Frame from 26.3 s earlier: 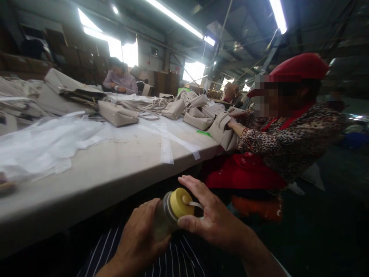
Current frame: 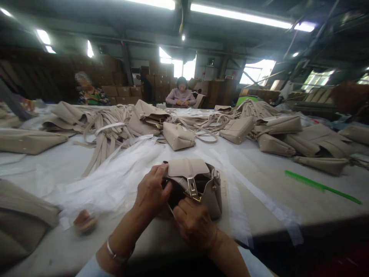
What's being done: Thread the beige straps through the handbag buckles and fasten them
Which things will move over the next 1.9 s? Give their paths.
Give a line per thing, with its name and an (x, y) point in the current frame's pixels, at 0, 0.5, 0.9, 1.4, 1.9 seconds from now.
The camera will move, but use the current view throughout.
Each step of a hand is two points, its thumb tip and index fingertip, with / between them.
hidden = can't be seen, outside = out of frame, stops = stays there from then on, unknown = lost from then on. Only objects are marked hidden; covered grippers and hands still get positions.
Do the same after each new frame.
beige handbag with gold clasp and buckle strap: (190, 191) (185, 184) (189, 187) (187, 185) (181, 187)
left hand: (168, 179)/(169, 164) (166, 180)/(169, 169) (167, 178)/(168, 169) (166, 175)/(169, 171) (157, 161)/(156, 168)
right hand: (174, 212)/(177, 220) (173, 216)/(171, 210) (214, 188)/(209, 187) (202, 178)/(200, 184) (198, 167)/(195, 170)

